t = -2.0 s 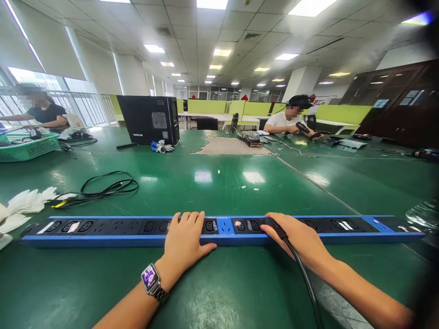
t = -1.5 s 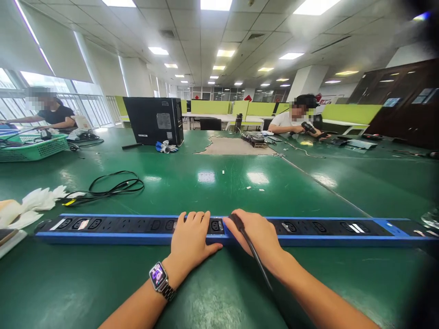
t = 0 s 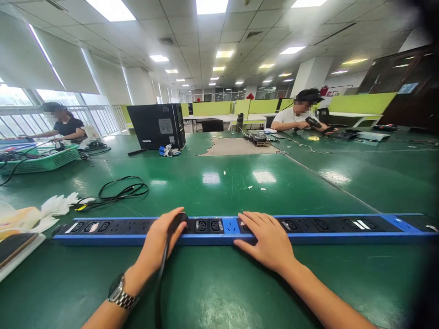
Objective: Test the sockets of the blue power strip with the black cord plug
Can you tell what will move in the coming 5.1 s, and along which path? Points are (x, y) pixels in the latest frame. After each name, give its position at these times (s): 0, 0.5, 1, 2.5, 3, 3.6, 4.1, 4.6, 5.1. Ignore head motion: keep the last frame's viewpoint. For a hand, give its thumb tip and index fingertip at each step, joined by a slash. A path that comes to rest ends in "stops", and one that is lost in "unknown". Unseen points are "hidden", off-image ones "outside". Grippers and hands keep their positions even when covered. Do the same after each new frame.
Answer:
black power cord plug: (178, 220) (185, 228) (223, 222) (298, 217) (282, 227) (283, 227) (237, 224) (234, 230) (234, 233)
left hand: (182, 221)/(182, 210) (190, 230)/(191, 219) (221, 224)/(222, 213) (232, 241)/(224, 216) (230, 241)/(224, 217) (230, 240)/(224, 217) (228, 239)/(224, 217) (228, 240)/(228, 216) (229, 240)/(236, 220)
right hand: (236, 239)/(237, 216) (236, 239)/(238, 216) (236, 239)/(240, 217) (282, 208)/(282, 205) (271, 224)/(271, 218) (270, 227)/(274, 217) (230, 221)/(231, 212) (229, 233)/(227, 216) (242, 238)/(233, 227)

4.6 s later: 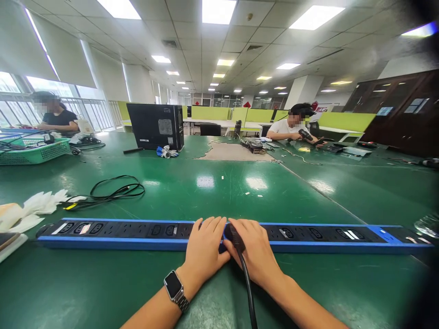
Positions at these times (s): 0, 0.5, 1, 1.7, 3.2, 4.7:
black power cord plug: (234, 237) (234, 240) (234, 236) (183, 232) (236, 243) (284, 234)
left hand: (228, 246)/(228, 221) (228, 247)/(236, 227) (228, 229)/(235, 219) (185, 235)/(190, 224) (225, 240)/(236, 227) (229, 245)/(227, 216)
right hand: (228, 239)/(228, 222) (243, 245)/(234, 233) (246, 236)/(240, 227) (247, 237)/(240, 228) (234, 240)/(231, 236) (273, 231)/(273, 222)

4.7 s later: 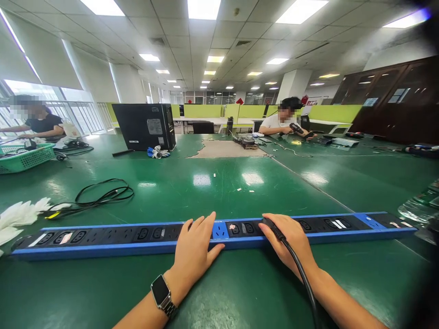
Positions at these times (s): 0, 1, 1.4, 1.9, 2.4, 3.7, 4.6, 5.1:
black power cord plug: (273, 228) (271, 232) (282, 218) (224, 231) (223, 237) (164, 226) (173, 233) (173, 232)
left hand: (219, 243)/(216, 214) (219, 243)/(216, 215) (219, 244)/(216, 214) (215, 244)/(215, 214) (216, 245)/(226, 225) (171, 225)/(173, 212) (177, 238)/(178, 220) (176, 236)/(176, 223)
right hand: (262, 226)/(262, 217) (260, 230)/(260, 218) (267, 218)/(265, 212) (217, 228)/(223, 225) (224, 240)/(221, 230) (235, 233)/(232, 223) stops

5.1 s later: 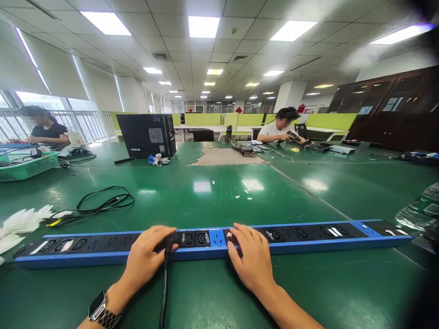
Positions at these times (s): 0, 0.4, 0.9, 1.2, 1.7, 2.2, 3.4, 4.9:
black power cord plug: (171, 239) (205, 232) (216, 237) (217, 242) (220, 246) (220, 242) (273, 236) (268, 237)
left hand: (174, 244)/(175, 231) (209, 232)/(209, 222) (220, 240)/(221, 228) (209, 242)/(220, 229) (211, 239)/(219, 232) (210, 251)/(212, 228) (214, 256)/(212, 227) (214, 256)/(213, 227)
right hand: (232, 241)/(229, 232) (232, 241)/(229, 231) (227, 248)/(224, 231) (222, 257)/(214, 235) (222, 253)/(213, 236) (218, 242)/(212, 238) (262, 232)/(259, 224) (255, 234)/(258, 227)

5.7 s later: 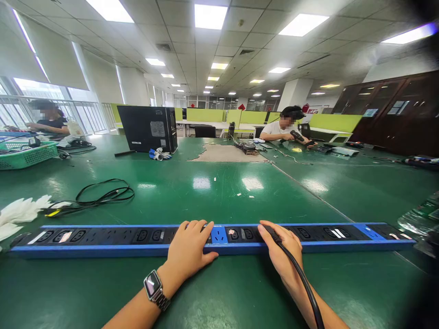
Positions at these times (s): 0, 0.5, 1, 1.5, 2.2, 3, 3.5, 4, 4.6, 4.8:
black power cord plug: (272, 234) (272, 234) (270, 229) (222, 230) (221, 238) (162, 231) (172, 237) (176, 230) (221, 234) (222, 238)
left hand: (216, 253)/(215, 225) (215, 254)/(214, 224) (215, 254)/(214, 224) (212, 250)/(214, 226) (215, 249)/(220, 221) (168, 233)/(169, 222) (175, 241)/(180, 232) (184, 234)/(185, 221) (218, 237)/(223, 225) (216, 243)/(223, 227)
right hand: (260, 227)/(259, 225) (259, 225)/(256, 227) (264, 216)/(260, 216) (216, 222)/(217, 229) (227, 244)/(228, 223) (229, 245)/(229, 228) stops

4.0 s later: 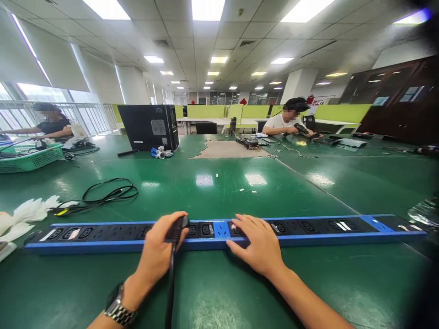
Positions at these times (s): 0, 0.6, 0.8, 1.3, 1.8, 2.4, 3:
black power cord plug: (179, 226) (224, 229) (225, 234) (223, 231) (278, 228) (270, 230) (272, 227)
left hand: (187, 229)/(188, 217) (221, 232)/(226, 221) (219, 238)/(226, 222) (216, 244)/(219, 215) (223, 245)/(219, 211) stops
right hand: (231, 239)/(232, 223) (231, 240)/(232, 223) (233, 238)/(232, 222) (216, 225)/(218, 222) (266, 223)/(265, 219) (260, 226)/(262, 222) (259, 225)/(261, 221)

